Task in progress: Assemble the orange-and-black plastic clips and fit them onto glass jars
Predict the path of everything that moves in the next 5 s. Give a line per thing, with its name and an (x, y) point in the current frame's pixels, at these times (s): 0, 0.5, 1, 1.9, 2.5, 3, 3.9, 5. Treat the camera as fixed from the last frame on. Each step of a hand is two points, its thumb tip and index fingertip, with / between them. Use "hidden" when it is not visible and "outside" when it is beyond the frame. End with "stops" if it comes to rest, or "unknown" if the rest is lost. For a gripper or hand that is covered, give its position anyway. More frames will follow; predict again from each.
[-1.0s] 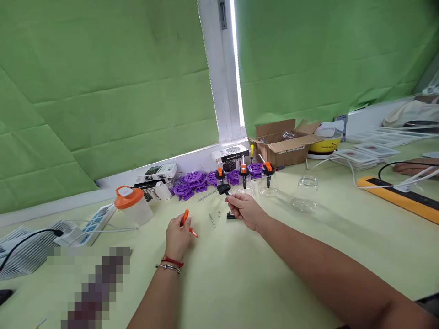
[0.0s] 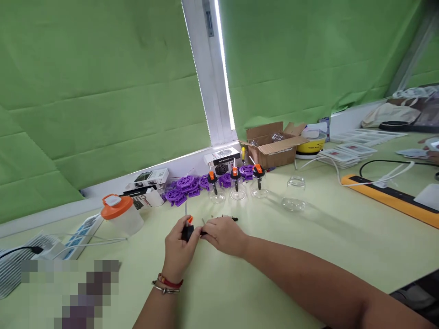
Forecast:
black pump cap with metal spout: (188, 232) (157, 238) (157, 238) (145, 247) stops
clear glass jar: (259, 187) (260, 187) (261, 186) (203, 276) (194, 280) (194, 278) (179, 267) (174, 267)
black pump head with orange lever and spout: (258, 171) (259, 171) (262, 168) (196, 241) (187, 236) (187, 234) (176, 226) (172, 225)
black plastic pump tube: (259, 184) (260, 183) (260, 181) (202, 268) (193, 268) (192, 265) (178, 258) (173, 258)
small brass nozzle tip: hidden hidden hidden (221, 203) (219, 208) (217, 211) (214, 209) (212, 208)
left hand: (198, 227)/(190, 217) (159, 233)/(154, 232) (163, 231)/(156, 230) (206, 260)/(210, 228) (188, 253)/(203, 236) (187, 251)/(202, 232) (171, 236)/(196, 226) (167, 235)/(190, 227)
right hand: (202, 238)/(203, 237) (251, 184)/(267, 171) (251, 182)/(261, 175) (221, 193)/(223, 208) (216, 203)/(217, 214) (215, 209)/(217, 212) (215, 210)/(216, 207) (213, 210)/(214, 207)

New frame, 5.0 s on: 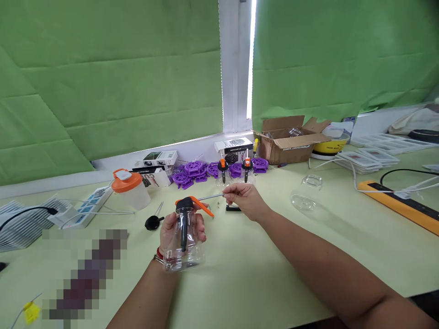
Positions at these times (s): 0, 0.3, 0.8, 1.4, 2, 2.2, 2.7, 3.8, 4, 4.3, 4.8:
clear glass jar: (184, 244) (185, 244) (183, 238) (180, 238) (203, 229) (221, 234) (228, 223) (223, 217) (229, 210) (313, 205) (304, 207)
black pump head with orange lever and spout: (185, 205) (185, 205) (181, 202) (179, 202) (177, 205) (190, 210) (198, 220) (195, 218) (184, 215) (181, 213) (185, 214)
black plastic pump tube: (184, 236) (185, 236) (182, 232) (181, 231) (196, 222) (212, 226) (220, 223) (212, 217) (202, 209) (202, 207) (206, 210)
small brass nozzle tip: (224, 194) (223, 194) (225, 193) (219, 205) stops
left hand: (178, 214)/(200, 210) (178, 214)/(202, 209) (174, 212)/(196, 206) (173, 211)/(194, 205) (180, 213)/(188, 199) (197, 225)/(201, 201) (199, 205)/(204, 221) (195, 202)/(201, 218) (183, 201)/(187, 217) (179, 203)/(185, 218) (183, 201)/(188, 216)
right hand: (225, 196)/(225, 193) (227, 193)/(224, 195) (226, 195)/(226, 195) (226, 204)/(220, 205) (215, 205)/(215, 217) (232, 210)/(217, 225) (227, 241)/(226, 207) (236, 231)/(219, 235) (242, 220)/(231, 224) (304, 218)/(328, 194) (297, 216)/(309, 202)

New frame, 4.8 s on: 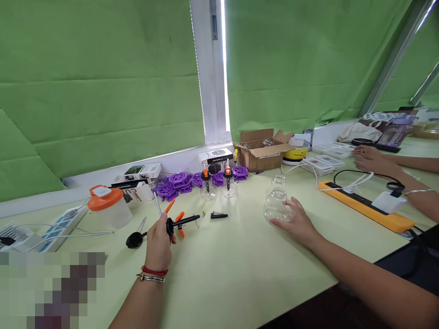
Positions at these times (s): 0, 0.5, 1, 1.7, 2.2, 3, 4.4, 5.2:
clear glass jar: (277, 207) (264, 193) stops
black pump head with orange lever and spout: (169, 226) (175, 228) (178, 231) (189, 217) (192, 218) (193, 221) (192, 225) (195, 230)
black plastic pump tube: (191, 219) (195, 222) (193, 228) (203, 233) (207, 236) (208, 239) (201, 233) (204, 238)
left hand: (167, 213)/(172, 228) (172, 214)/(178, 232) (176, 215)/(179, 228) (214, 243)/(185, 209) (212, 241)/(192, 208) (210, 241)/(195, 213) (202, 238)/(192, 219) (210, 240)/(194, 224)
right hand: (273, 217)/(282, 203) (261, 202)/(273, 189) (197, 224)/(200, 235) (202, 228)/(206, 247) (204, 229)/(208, 246) (202, 231)/(208, 246) (203, 237)/(212, 246) (211, 234)/(200, 234)

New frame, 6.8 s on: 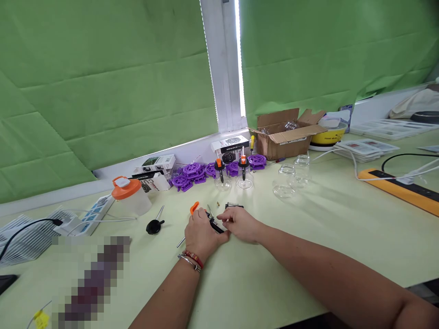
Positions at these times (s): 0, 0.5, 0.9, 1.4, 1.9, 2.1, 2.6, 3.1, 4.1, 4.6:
black pump head with orange lever and spout: (209, 220) (209, 220) (209, 220) (210, 220) (210, 220) (210, 220) (210, 220) (207, 231) (206, 234) (205, 227)
black plastic pump tube: (217, 228) (218, 229) (218, 229) (218, 228) (219, 228) (219, 228) (218, 228) (215, 238) (216, 240) (217, 233)
left hand: (225, 230)/(208, 214) (225, 230)/(208, 214) (225, 230)/(208, 214) (225, 230)/(208, 215) (225, 230)/(208, 216) (225, 230)/(208, 216) (226, 229)/(209, 216) (223, 237)/(200, 221) (227, 242)/(201, 228) (212, 235)/(204, 226)

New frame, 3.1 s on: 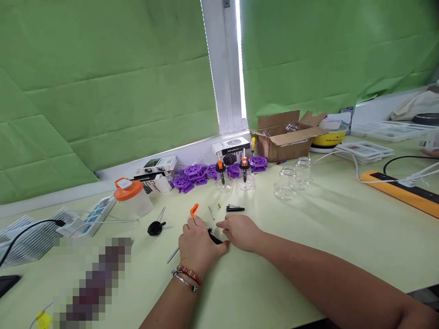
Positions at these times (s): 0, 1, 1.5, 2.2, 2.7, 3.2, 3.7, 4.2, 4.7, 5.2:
black pump head with orange lever and spout: (209, 233) (208, 236) (206, 229) (201, 228) (198, 228) stops
black plastic pump tube: (216, 239) (217, 241) (218, 234) (228, 221) (238, 216) (238, 219) (238, 221) (240, 217) (232, 217) (231, 216)
small metal spring: hidden hidden hidden (223, 226) (230, 221) (232, 222) (233, 225) (232, 222) (227, 222) (226, 221)
left hand: (224, 239)/(202, 223) (228, 244)/(202, 230) (213, 237)/(205, 227) (206, 230)/(199, 233) (205, 230)/(194, 234) (230, 231)/(233, 229) (228, 229)/(229, 236) (228, 229)/(227, 237) (225, 228)/(225, 235) (223, 228)/(223, 234)
right hand: (226, 231)/(219, 229) (225, 239)/(227, 248) (227, 238)/(228, 241) (234, 223)/(238, 227) (245, 218)/(242, 219) (245, 220)/(242, 222) (245, 221)/(242, 221) (246, 218)/(244, 217) (236, 218)/(235, 219) (234, 212)/(233, 219)

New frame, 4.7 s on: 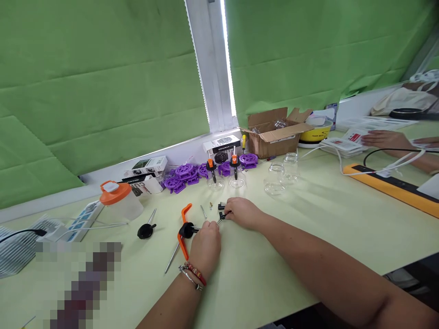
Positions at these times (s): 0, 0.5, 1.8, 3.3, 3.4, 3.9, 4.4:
left hand: (216, 227)/(216, 234) (214, 227)/(215, 233) (202, 226)/(207, 214) (203, 224)/(206, 225) stops
right hand: (227, 216)/(226, 217) (225, 211)/(224, 218) (219, 218)/(215, 221) (224, 202)/(221, 205) stops

